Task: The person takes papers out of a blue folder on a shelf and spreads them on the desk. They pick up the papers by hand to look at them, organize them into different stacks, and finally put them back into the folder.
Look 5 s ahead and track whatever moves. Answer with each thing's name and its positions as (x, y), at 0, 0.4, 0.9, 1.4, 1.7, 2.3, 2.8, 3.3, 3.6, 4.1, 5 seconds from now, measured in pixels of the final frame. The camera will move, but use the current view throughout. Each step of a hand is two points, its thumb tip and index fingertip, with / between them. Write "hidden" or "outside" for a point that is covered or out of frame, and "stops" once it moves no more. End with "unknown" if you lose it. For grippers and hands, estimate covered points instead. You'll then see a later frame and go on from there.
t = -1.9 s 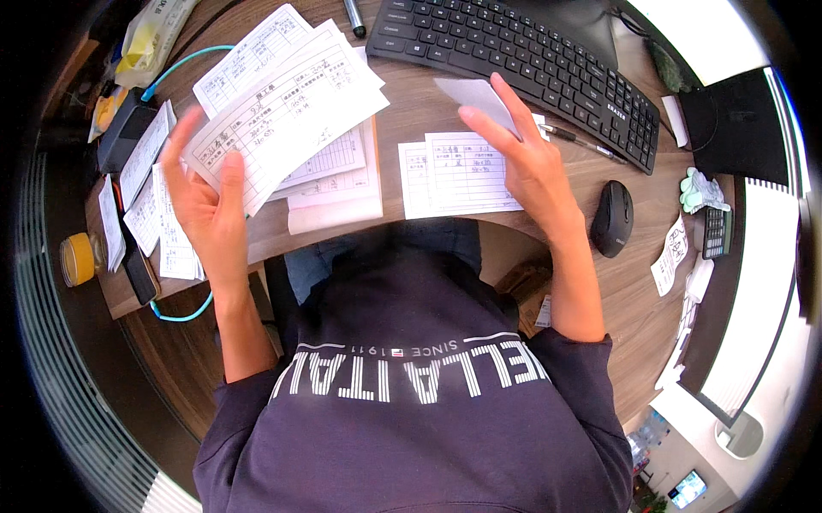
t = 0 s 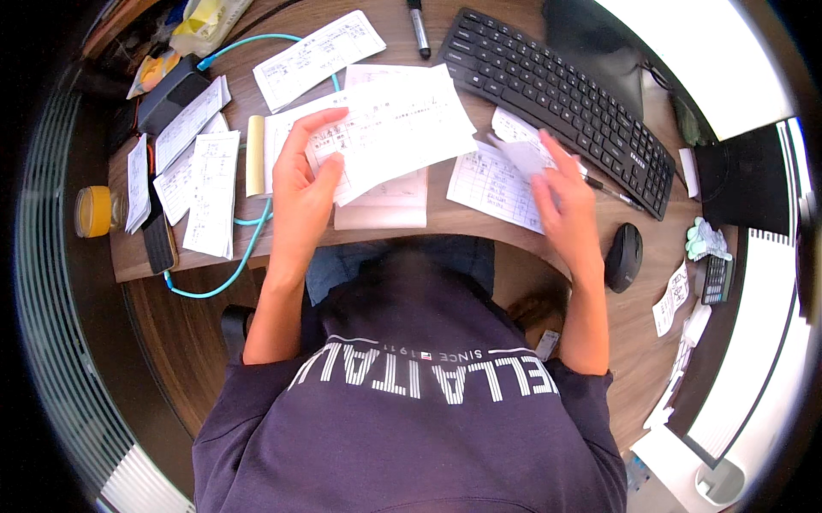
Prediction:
bunch of handwritten paper slips: (388, 128) (360, 177) (345, 143) (167, 89) (163, 88) (155, 91) stops
thin bunch of paper forms: (319, 59) (319, 59) (319, 59) (319, 59) (319, 59) (331, 51) (330, 52) (313, 46) (345, 95) (341, 107) (317, 34)
left hand: (340, 157)/(352, 117) (314, 167)/(330, 158) (299, 168)/(264, 130) (157, 121)/(147, 118) (146, 129)/(137, 144) (305, 91)/(293, 51) (307, 97)/(294, 59) (280, 79)/(294, 61) (308, 139)/(318, 111) (309, 156)/(321, 134) (297, 65)/(292, 59)
right hand: (536, 185)/(533, 167) (383, 210)/(364, 172) (404, 130)/(396, 111) (335, 111)/(323, 69) (332, 124)/(317, 101) (338, 154)/(324, 81) (353, 172)/(342, 113) (369, 155)/(363, 101) (370, 149)/(370, 116) (372, 139)/(374, 119) (366, 115)/(358, 111)

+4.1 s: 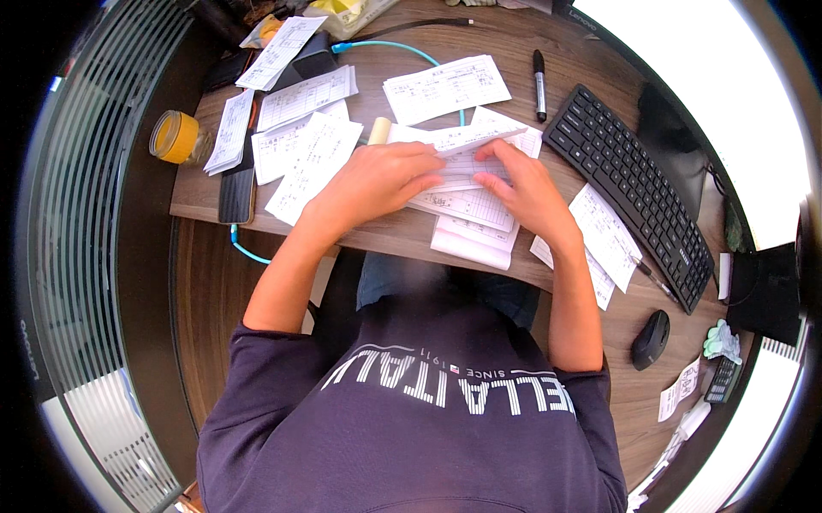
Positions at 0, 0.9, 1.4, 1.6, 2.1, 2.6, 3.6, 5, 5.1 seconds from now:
thin bunch of paper forms: (465, 140) (455, 64) (516, 139) (509, 108) (559, 115) (595, 175) (542, 232) (506, 224) (504, 218)
handwritten paper form: (606, 235) (606, 235) (606, 235) (606, 235) (602, 227) (587, 227) (559, 254) hidden hidden
left hand: (423, 172)/(439, 156) (429, 85)/(425, 77) (449, 160)/(474, 153) (461, 132)/(476, 122) (538, 139)/(543, 130) (540, 208)/(571, 195) (512, 261)/(530, 253) (460, 214)/(457, 207) (453, 209)/(450, 202)
right hand: (480, 177)/(485, 160) (482, 154)/(476, 148) (502, 168)/(504, 164) (550, 212)/(573, 186) (589, 253)/(596, 240) (582, 259)/(582, 241) (643, 247)/(615, 238) (538, 236)/(542, 224) (536, 228)/(539, 212)

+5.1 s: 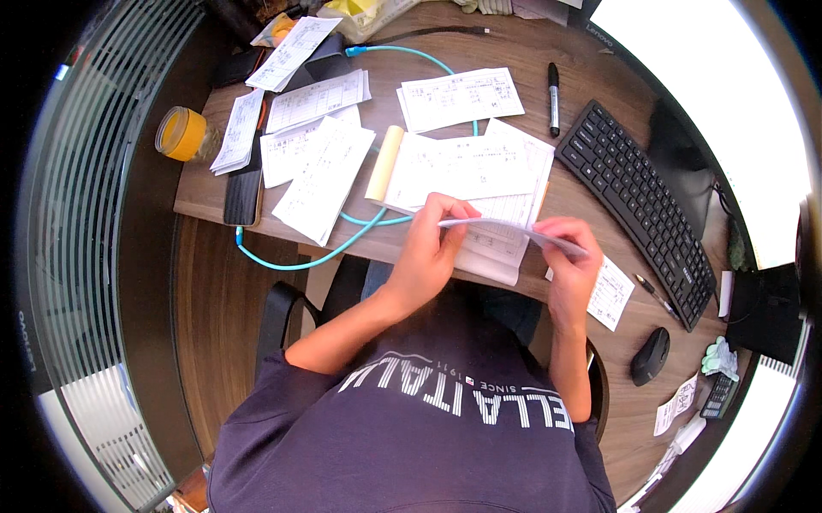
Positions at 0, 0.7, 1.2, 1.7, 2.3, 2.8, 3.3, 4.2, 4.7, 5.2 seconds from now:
thin bunch of paper forms: (514, 231) (433, 27) stops
handwritten paper form: (606, 292) (606, 292) (606, 292) (606, 292) (606, 292) (606, 292) (606, 292) (606, 292) (606, 292) (588, 275)
handwritten paper form: (461, 97) (461, 97) (461, 97) (483, 104) (475, 107) (431, 71) (476, 195) (475, 204) (495, 208) (489, 217)
handwritten paper form: hidden hidden hidden hidden hidden (483, 113) (483, 113) (481, 106) (466, 156) (487, 170)
left hand: (464, 222)/(462, 215) (423, 92)/(393, 69) (422, 98)/(411, 72) (444, 108)/(433, 79) (433, 94)/(427, 78) (357, 65)/(361, 67) (429, 173)/(424, 164) (429, 177)/(424, 172) (435, 172)/(430, 168) (431, 183)/(440, 175)
right hand: (546, 244)/(550, 229) (509, 209)/(502, 188) (476, 282)/(467, 265) outside outside outside (549, 184)/(550, 157) (511, 86)/(514, 77) (504, 157)/(508, 158) (607, 282)/(624, 259)

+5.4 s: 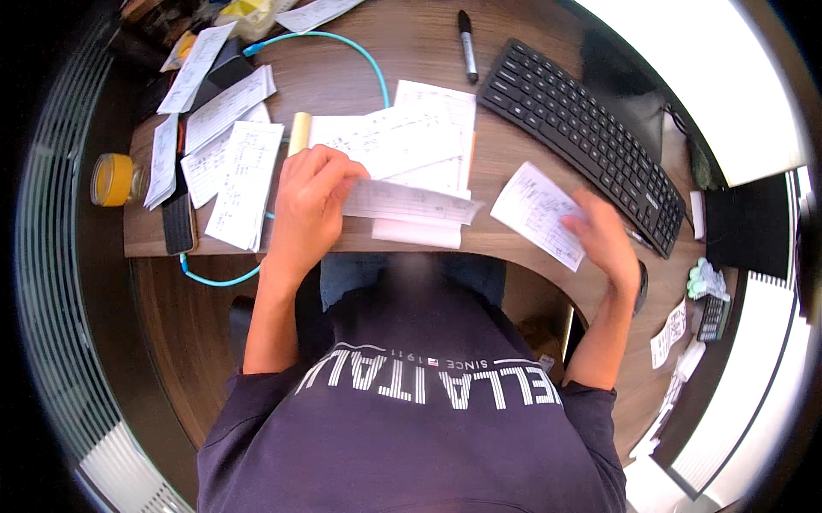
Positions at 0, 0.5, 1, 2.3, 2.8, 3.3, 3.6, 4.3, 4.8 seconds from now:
handwritten paper form: (542, 214) (397, 189) (379, 112) (378, 151) stops
handwritten paper form: (411, 203) (358, 214) hidden hidden hidden hidden hidden hidden hidden
left hand: (348, 180)/(352, 176) (355, 168)/(346, 162) (350, 139)/(345, 121) (323, 36)/(309, 8) outside outside outside outside unknown
right hand: (568, 216)/(576, 205) (395, 132)/(398, 124) (449, 120)/(446, 73) outside outside outside outside outside outside

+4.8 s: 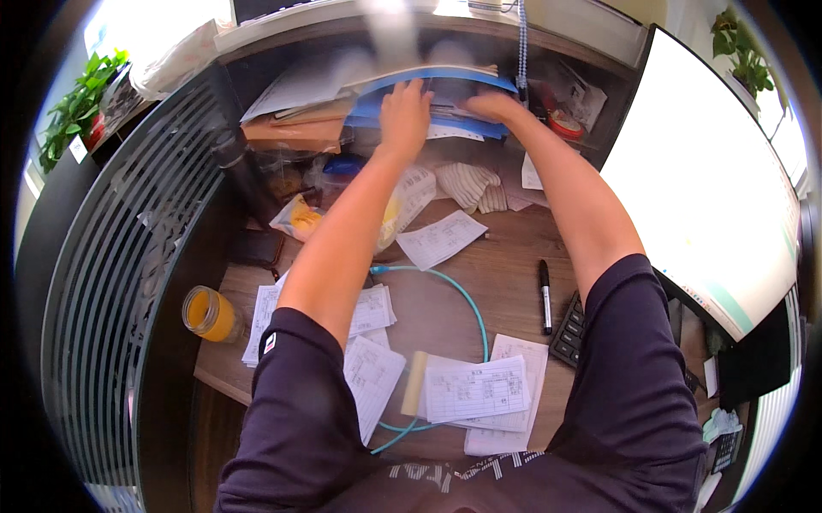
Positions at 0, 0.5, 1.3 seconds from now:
clipped stack of paper forms: (460, 105) (473, 116) (532, 287)
left hand: (428, 94)/(422, 82) (410, 92)/(397, 91) (439, 298)/(442, 270)
right hand: (454, 103)/(463, 94) (457, 107)/(466, 104) (556, 290)/(543, 261)

